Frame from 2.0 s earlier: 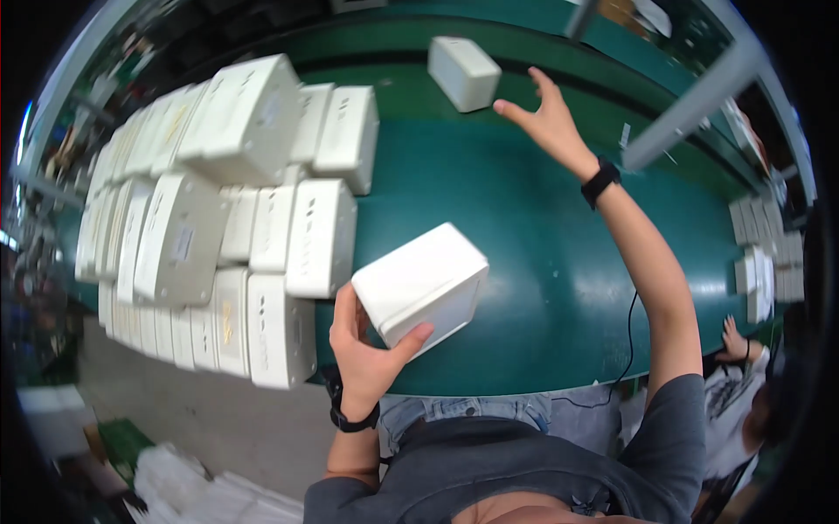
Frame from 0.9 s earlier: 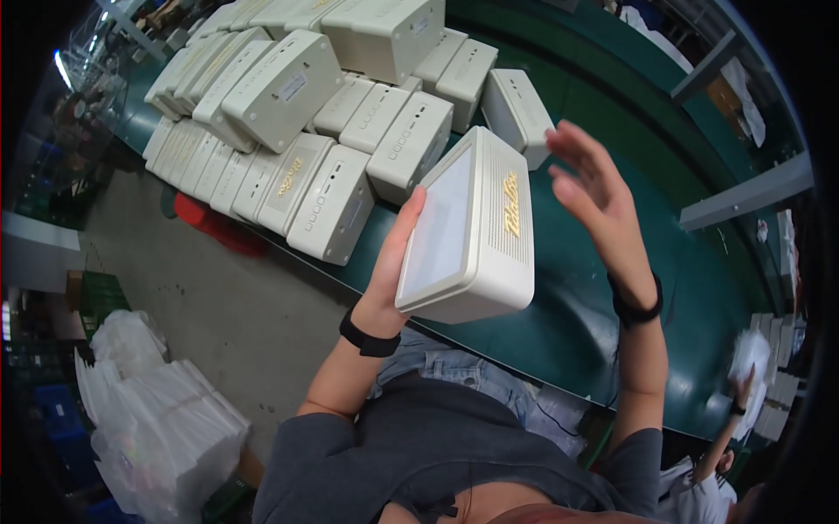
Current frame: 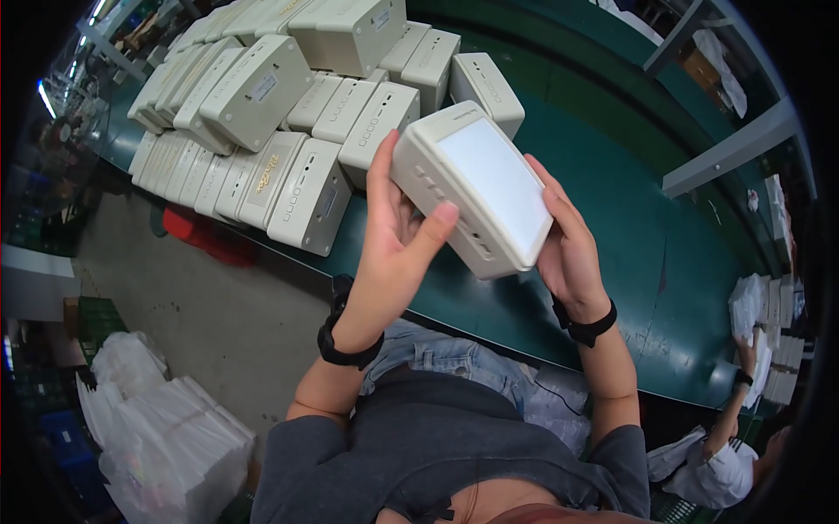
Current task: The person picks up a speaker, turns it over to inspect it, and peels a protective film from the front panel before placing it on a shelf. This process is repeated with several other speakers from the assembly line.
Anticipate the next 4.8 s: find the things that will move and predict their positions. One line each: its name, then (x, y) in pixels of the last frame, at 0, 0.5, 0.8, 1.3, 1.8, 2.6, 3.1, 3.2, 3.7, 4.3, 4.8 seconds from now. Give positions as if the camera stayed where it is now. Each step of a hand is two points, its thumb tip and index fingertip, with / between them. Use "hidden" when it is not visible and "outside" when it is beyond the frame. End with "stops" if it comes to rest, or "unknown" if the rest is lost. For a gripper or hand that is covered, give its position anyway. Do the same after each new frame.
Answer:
cream speaker with white front panel: (475, 190) (499, 204) (499, 239) (468, 219) (468, 215) (467, 215) (462, 211) (460, 210) (456, 217) (448, 209) (477, 207)
small strip of pale tape: hidden hidden hidden (717, 27) (721, 25) (722, 28) (717, 24) (717, 21) (715, 28) (663, 63) (498, 166)
left hand: (449, 201)/(413, 141) (492, 258)/(468, 154) (490, 298)/(488, 195) (464, 247)/(441, 180) (469, 243)/(440, 173) (463, 243)/(436, 171) (460, 239)/(430, 170) (456, 239)/(427, 170) (451, 243)/(422, 180) (448, 238)/(411, 173) (479, 236)/(445, 165)
right hand: (551, 187)/(523, 161) (542, 185)/(507, 167) (523, 186)/(488, 180) (715, 52)/(711, 47) (711, 26)/(707, 26) (712, 32)/(712, 39) (705, 20)/(711, 38) (702, 20)/(708, 37) (712, 32)/(706, 32) (674, 54)/(680, 69) (517, 160)/(506, 167)

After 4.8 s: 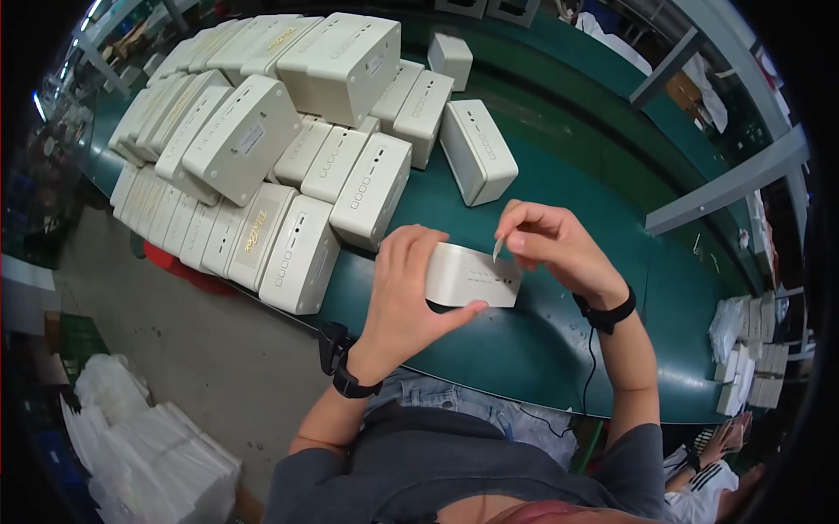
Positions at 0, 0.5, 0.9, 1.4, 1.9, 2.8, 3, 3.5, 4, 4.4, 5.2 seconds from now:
cream speaker with white front panel: (472, 276) (476, 296) (475, 297) (469, 289) (499, 300) hidden hidden hidden hidden hidden hidden
small strip of pale tape: (498, 248) (483, 285) (487, 288) hidden hidden hidden hidden hidden hidden hidden hidden
left hand: (472, 303)/(442, 235) (481, 322)/(466, 249) (481, 324)/(470, 249) (468, 320)/(446, 242) (488, 328)/(475, 246) (150, 290)/(108, 245) (160, 279)/(130, 263) (175, 196)/(154, 181) (261, 101)/(259, 59) (225, 138)/(230, 83) (213, 482)/(106, 477)
right hand: (515, 237)/(504, 241) (484, 277)/(482, 274) (502, 271)/(500, 243) (513, 307)/(506, 256) (508, 344)/(538, 275) unknown

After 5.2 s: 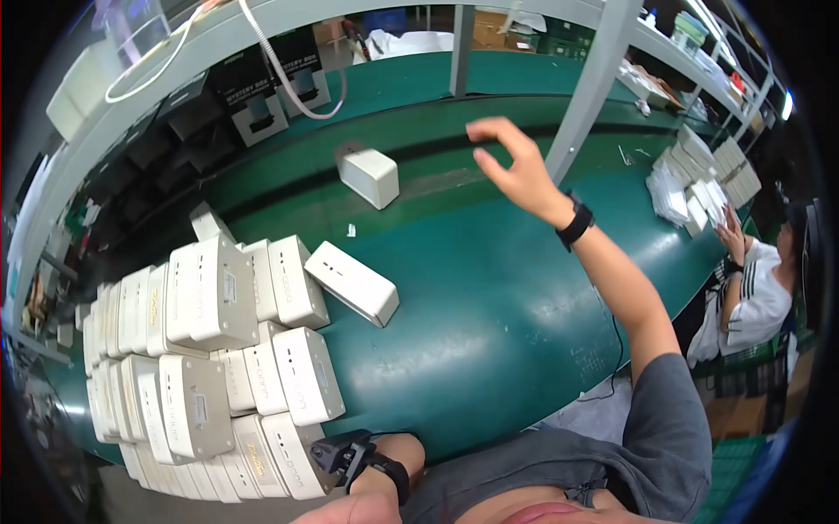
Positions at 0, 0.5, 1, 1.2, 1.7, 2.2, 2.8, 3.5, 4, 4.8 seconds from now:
cream speaker with white front panel: (368, 177) (368, 177) (368, 177) (368, 177) (368, 177) (402, 173) (546, 378) (504, 418) (512, 386) (554, 350)
left hand: outside outside outside outside outside outside (543, 444)/(544, 418) (503, 424)/(491, 387) (473, 379)/(445, 337) (445, 403)/(418, 356)
right hand: (480, 148)/(476, 126) (449, 220)/(446, 209) (446, 223)/(441, 215) (445, 223)/(440, 216) (441, 210)/(447, 193) (424, 158)/(423, 160) (541, 287)/(501, 304) (523, 422)/(495, 384) (534, 399)/(522, 355) (590, 284)/(551, 323)

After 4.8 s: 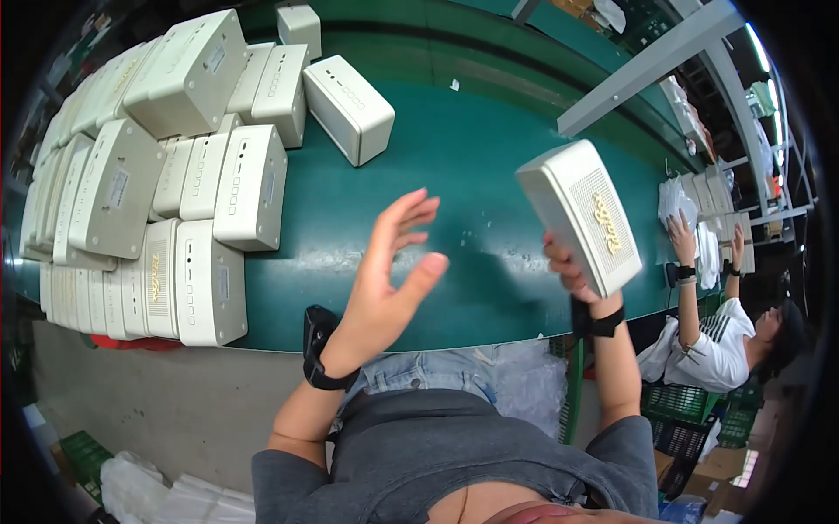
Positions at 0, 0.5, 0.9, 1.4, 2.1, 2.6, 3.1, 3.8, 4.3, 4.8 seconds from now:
cream speaker with white front panel: (581, 217) (501, 278) (468, 257) (488, 253) (511, 256) (507, 310) (474, 355) (501, 361) (475, 302) (516, 332)
left hand: (416, 243)/(401, 183) (497, 306)/(485, 211) (379, 206)/(410, 196) (393, 220)/(397, 175) (477, 285)/(430, 187) (462, 317)/(426, 214) (419, 323)/(399, 241) (383, 270)/(402, 223) (329, 278)/(356, 245) (368, 305)/(393, 265)
right hand: (600, 218)/(547, 236) (531, 269)/(468, 267) (543, 331)/(525, 245) (525, 325)/(528, 239) (537, 304)/(529, 233) (531, 329)/(529, 260) (511, 349)/(512, 283) (596, 295)/(561, 247) (600, 352)/(553, 287) (579, 325)/(544, 290)

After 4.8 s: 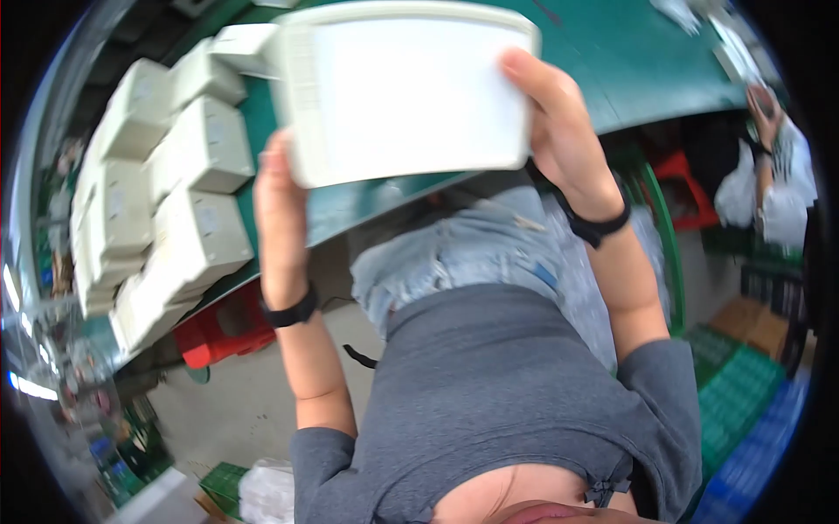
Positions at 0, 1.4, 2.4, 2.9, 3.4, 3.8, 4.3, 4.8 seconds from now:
cream speaker with white front panel: (406, 94) (336, 117) (343, 81) (338, 60) (351, 35) (428, 43) (652, 20) (627, 4)
left hand: (269, 160)/(305, 125) (258, 127)/(311, 106) (356, 144)/(277, 68) (342, 96)/(291, 71) (420, 99)/(330, 15) (487, 129)/(532, 93) (453, 143)/(407, 75) (357, 184)/(332, 154)
right hand: (511, 56)/(468, 59) (401, 129)/(403, 48) (446, 70)/(404, 87) (434, 85)/(424, 23) (483, 70)/(487, 31) (483, 112)/(502, 21) (655, 74)/(619, 67) (651, 24)/(663, 24)

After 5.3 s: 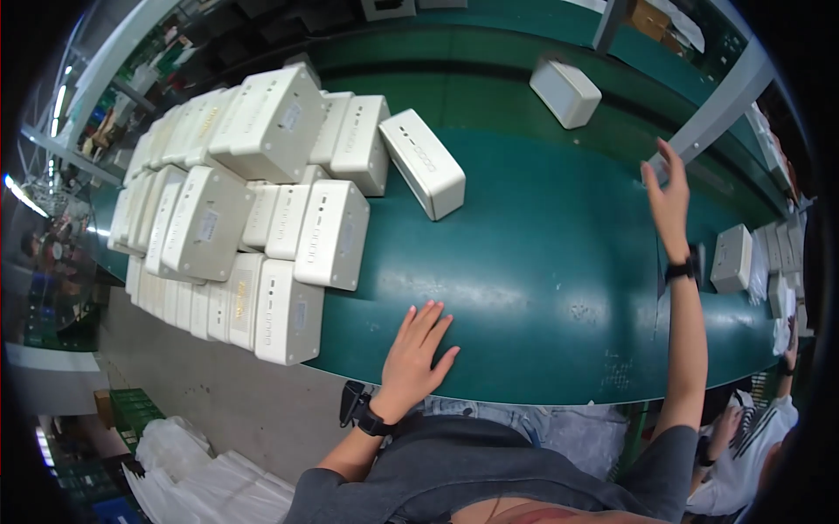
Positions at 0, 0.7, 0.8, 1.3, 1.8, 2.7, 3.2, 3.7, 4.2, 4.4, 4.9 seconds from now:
cream speaker with white front panel: (565, 93) (630, 119) (633, 152) (488, 311) (472, 319) (488, 341) (490, 351) (543, 373) (596, 322) (588, 302) (598, 322)
left hand: (451, 349)/(449, 318) (461, 346)/(455, 318) (455, 345)/(445, 313) (411, 323)/(451, 274) (395, 318)/(442, 278) (414, 329)/(456, 293) (425, 313)/(470, 292) (498, 323)/(543, 329) (458, 379)/(517, 392) (416, 369)/(497, 378) (496, 383)/(492, 308)
right hand: (645, 165)/(661, 139) (672, 160)/(663, 143) (675, 203)/(680, 174) (520, 387)/(548, 329) (487, 404)/(530, 365) (502, 406)/(563, 315) (579, 392)/(565, 302) (546, 359)/(532, 320) (633, 301)/(623, 276) (628, 279)/(624, 263) (626, 286)/(558, 311)

